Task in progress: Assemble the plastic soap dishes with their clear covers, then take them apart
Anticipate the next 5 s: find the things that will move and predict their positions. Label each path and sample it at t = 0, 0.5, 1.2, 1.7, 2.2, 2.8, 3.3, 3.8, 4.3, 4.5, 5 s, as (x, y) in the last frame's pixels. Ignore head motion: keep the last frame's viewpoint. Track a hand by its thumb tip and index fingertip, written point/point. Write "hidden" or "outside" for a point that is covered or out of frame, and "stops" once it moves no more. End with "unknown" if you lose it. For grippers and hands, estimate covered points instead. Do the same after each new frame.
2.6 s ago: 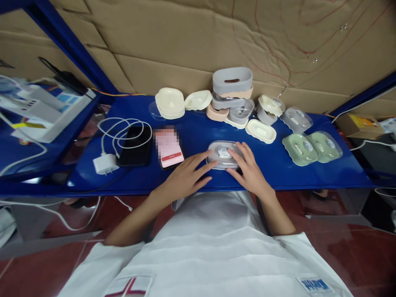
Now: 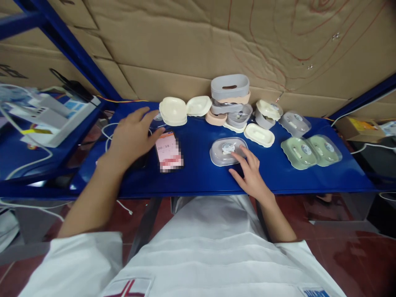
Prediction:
grey soap dish with cream base: (228, 153) (227, 152) (227, 140) stops
clear cover with sticker: (228, 149) (227, 149) (227, 137) stops
cream soap dish base: (173, 110) (173, 110) (175, 108) (177, 104) (236, 166) (225, 170) (228, 176) (227, 165) stops
grey slotted soap dish: (230, 87) (230, 87) (230, 87) (228, 87) (244, 100) (242, 163) (231, 163) (229, 164) stops
cream soap dish base: (175, 122) (175, 122) (175, 122) (175, 122) (175, 122) (175, 122) (175, 122) (175, 122) (175, 122) (173, 113) (172, 114)
left hand: (162, 129)/(158, 111) (164, 176)/(164, 156) (180, 122)/(179, 111) (177, 115)/(177, 112) (216, 170)/(219, 169) (217, 176)/(211, 171) (214, 173)/(214, 169) (213, 174)/(214, 171) (208, 152)/(207, 149) (175, 120)/(170, 110) (164, 124)/(159, 113)
right hand: (232, 169)/(231, 152) (231, 169)/(230, 152) (257, 145)/(256, 134) (235, 98)/(235, 79) (246, 112)/(247, 102) (248, 179)/(248, 170) (235, 179)/(230, 172) (231, 180)/(225, 173) (233, 179)/(232, 163) stops

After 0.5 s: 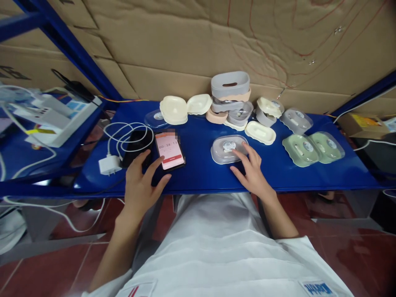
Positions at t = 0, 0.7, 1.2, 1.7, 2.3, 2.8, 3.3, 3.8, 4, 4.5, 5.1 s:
grey soap dish with cream base: (228, 150) (228, 138) stops
clear cover with sticker: (228, 147) (228, 135) stops
cream soap dish base: (174, 109) (176, 107) (178, 102) (237, 163) (227, 169) (230, 174) (228, 163) stops
grey slotted soap dish: (230, 83) (230, 83) (229, 84) (245, 98) (243, 161) (232, 161) (230, 162) stops
clear cover with sticker: (156, 117) (156, 117) (156, 117) (156, 117) (156, 117) (156, 117) (156, 117) (156, 117) (156, 116) (156, 114) (151, 110)
cream soap dish base: (176, 121) (176, 121) (176, 121) (176, 121) (176, 121) (176, 121) (176, 121) (176, 121) (175, 112) (173, 112) (171, 115)
left hand: (166, 174)/(166, 154) (181, 121)/(180, 110) (178, 114)/(178, 111) (217, 168)/(220, 167) (218, 174)/(213, 169) (215, 171)/(216, 167) (215, 172)/(215, 170) (209, 150)/(209, 147) (176, 119)/(171, 109) (165, 123)/(160, 112) (163, 123)/(150, 105)
right hand: (233, 168)/(231, 151) (258, 144)/(258, 133) (236, 96)/(235, 77) (246, 110)/(248, 100) (249, 177)/(249, 168) (236, 177)/(231, 170) (233, 178)/(227, 171) (234, 177)/(234, 161) stops

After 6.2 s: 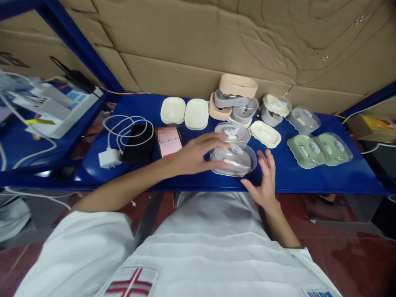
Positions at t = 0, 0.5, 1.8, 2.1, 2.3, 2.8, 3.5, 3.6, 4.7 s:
cream soap dish base: (230, 163) (229, 162) (323, 119) hidden hidden hidden hidden hidden hidden
grey slotted soap dish: (231, 163) (230, 162) (322, 116) (350, 114) (330, 120) (326, 122) stops
clear cover with sticker: (234, 155) (231, 156) (323, 109) (351, 111) (331, 116) (326, 119) stops
cream soap dish base: (197, 114) (197, 114) (197, 114) (197, 114) (197, 114) (197, 114) (198, 114) (197, 117) (232, 163)
grey slotted soap dish: (271, 116) (271, 116) (271, 116) (271, 116) (271, 116) (271, 116) (268, 115) (268, 115) (278, 101)
left hand: (226, 167)/(228, 147) (225, 172)/(224, 157) (221, 161)/(234, 146) (217, 161)/(230, 146) (216, 160)/(229, 146) (213, 145)/(220, 133) (200, 137)/(203, 126) (200, 137)/(203, 127) (218, 177)/(215, 168)
right hand: (242, 179)/(260, 159) (239, 175)/(240, 157) (310, 134)/(343, 110) (341, 121)/(366, 112) (325, 120)/(347, 120) (326, 111)/(337, 112) (267, 120)/(270, 113) (266, 121)/(269, 115) (297, 111)/(297, 105)

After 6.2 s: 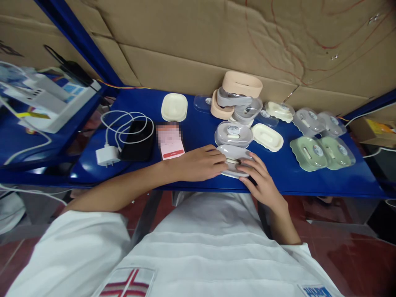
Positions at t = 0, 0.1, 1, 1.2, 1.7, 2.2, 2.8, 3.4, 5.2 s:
cream soap dish base: (232, 172) (232, 173) (232, 162) (231, 162) (231, 162) (231, 162) (231, 162) (229, 161) hidden
clear cover with sticker: (204, 103) (204, 103) (204, 103) (204, 103) (205, 104) (199, 101) (222, 141) (231, 156) hidden
left hand: (221, 170)/(222, 170) (222, 169)/(224, 169) (220, 173)/(222, 172) (212, 132)/(215, 131) (206, 116)/(209, 98) (205, 111)/(199, 95) (218, 160)/(219, 132) (224, 175)/(231, 151) (221, 168)/(236, 150)
right hand: (242, 180)/(236, 168) (243, 178)/(237, 167) (239, 180)/(233, 168) (239, 180)/(233, 168) (239, 180)/(234, 168) (239, 180)/(234, 168) (238, 177)/(246, 155) (235, 177)/(236, 156) unknown

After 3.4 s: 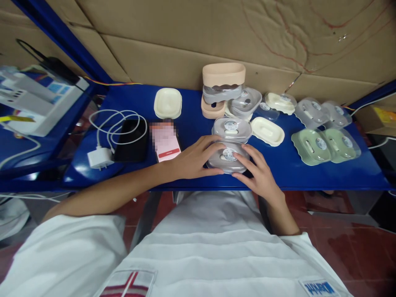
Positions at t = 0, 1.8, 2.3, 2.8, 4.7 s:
grey slotted soap dish: (228, 159) hidden (374, 163) (380, 167) (380, 167)
clear cover with sticker: (228, 154) hidden (375, 159) (383, 164) (383, 164)
cream soap dish base: (168, 103) (168, 103) (168, 103) (168, 103) (224, 165)
left hand: (223, 174)/(229, 148) (218, 166)/(234, 147) (217, 164)/(231, 150) (196, 123)/(197, 117) (210, 173)/(212, 171)

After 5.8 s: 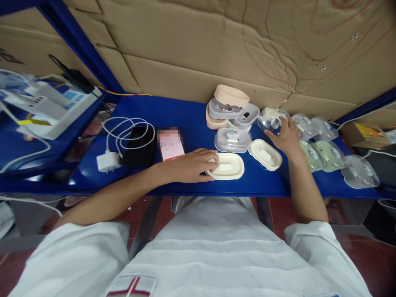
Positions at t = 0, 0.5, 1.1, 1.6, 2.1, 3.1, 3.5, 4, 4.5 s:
cream soap dish base: (226, 166) (225, 167) (216, 176) (223, 168) (224, 167) (223, 165) stops
peach slotted soap dish: (231, 97) (230, 93) (233, 163) (224, 167) (225, 166) (225, 165) stops
clear cover with sticker: (270, 121) (265, 132) (265, 132) (265, 132) (265, 132) (265, 132) (265, 132) (264, 133) (267, 130)
left hand: (213, 179)/(211, 175) (211, 180)/(210, 175) (214, 178)/(216, 166) (215, 180)/(220, 176) (213, 178)/(216, 175) (213, 175)/(211, 174) (212, 172)/(211, 171) (213, 172)/(211, 170) (214, 172)/(221, 161)
right hand: (265, 129)/(279, 116) (236, 105)/(235, 98) (239, 179)/(235, 171) (228, 182)/(223, 175) (228, 182)/(223, 175) (259, 166)/(266, 152) (258, 168)/(261, 157) (267, 144)/(267, 125) (262, 138)/(266, 123)

